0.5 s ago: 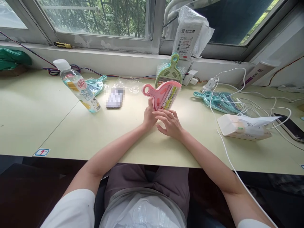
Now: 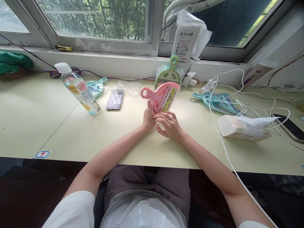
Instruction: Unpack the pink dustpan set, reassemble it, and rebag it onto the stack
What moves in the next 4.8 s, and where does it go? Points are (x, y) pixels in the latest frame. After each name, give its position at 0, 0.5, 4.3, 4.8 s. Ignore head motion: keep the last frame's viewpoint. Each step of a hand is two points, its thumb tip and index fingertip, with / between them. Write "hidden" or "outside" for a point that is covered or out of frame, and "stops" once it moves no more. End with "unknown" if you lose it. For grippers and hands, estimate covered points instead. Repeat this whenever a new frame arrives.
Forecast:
right hand: (157, 125)/(154, 123) (158, 125)/(154, 122) (157, 125)/(151, 120) (172, 106)/(175, 100)

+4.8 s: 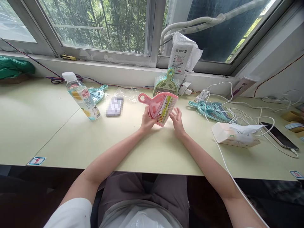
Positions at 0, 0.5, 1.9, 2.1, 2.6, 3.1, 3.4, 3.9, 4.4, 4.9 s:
pink dustpan and brush set: (161, 107) (162, 109) (162, 110) (161, 110) (166, 109) (162, 115) (162, 114) (162, 114) (157, 117) (158, 115)
clear plastic bag: (127, 96) (127, 96) (127, 96) (129, 94) (139, 104) (134, 102) (134, 104) (135, 104) (136, 106) (140, 104)
left hand: (161, 116)/(153, 109) (164, 118)/(156, 107) (139, 110)/(138, 102) (139, 108)/(138, 101) (135, 114)/(139, 114) (144, 118)/(146, 113) (139, 114)/(139, 116) (133, 114)/(135, 110) (128, 110)/(127, 104) (141, 112)/(142, 109)
right hand: (170, 114)/(173, 108) (168, 116)/(167, 113) (168, 116)/(167, 114) (167, 116)/(167, 114) (171, 114)/(171, 112) (167, 118)/(168, 115) (167, 118)/(167, 115) (167, 117)/(167, 115) (163, 119)/(163, 117) (164, 118)/(164, 116)

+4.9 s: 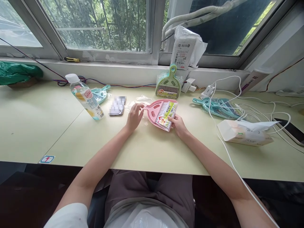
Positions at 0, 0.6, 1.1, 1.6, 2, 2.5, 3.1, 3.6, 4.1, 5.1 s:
pink dustpan and brush set: (161, 113) (166, 108) (163, 110) (164, 110) (161, 111) (163, 109) (163, 109) (161, 110) (160, 111) (163, 110)
clear plastic bag: (141, 103) (149, 97) (154, 99) (153, 99) (154, 98) (155, 103) (157, 106) (157, 108) (158, 110) (162, 112)
left hand: (143, 111)/(145, 108) (130, 103)/(116, 98) (149, 109)/(153, 106) (153, 114)/(155, 108) (151, 112)/(154, 108) (157, 116)/(161, 113) (160, 121)/(163, 119) (163, 124)/(167, 121) (157, 119)/(161, 113) (160, 120)/(163, 120)

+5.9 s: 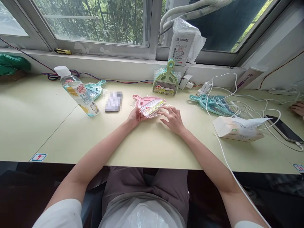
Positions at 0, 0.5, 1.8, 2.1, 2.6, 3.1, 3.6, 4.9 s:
pink dustpan and brush set: (150, 106) (152, 107) (163, 116) (161, 115) (155, 111) (155, 111) (155, 110) (158, 103)
clear plastic bag: (150, 108) (152, 109) (161, 117) (161, 116) (155, 112) (154, 113) (154, 111) (157, 105)
left hand: (143, 108)/(146, 104) (144, 107)/(150, 107) (154, 113)/(158, 118) (156, 123)/(156, 111) (148, 112)/(148, 107) (148, 110)/(148, 107) (150, 116)/(149, 107) (145, 108)/(145, 105)
right hand: (162, 119)/(158, 113) (158, 116)/(157, 113) (156, 120)/(154, 122) (157, 118)/(158, 117) (167, 118)/(165, 115) (166, 118)/(165, 116) (166, 114)/(165, 115) (167, 113)/(175, 98)

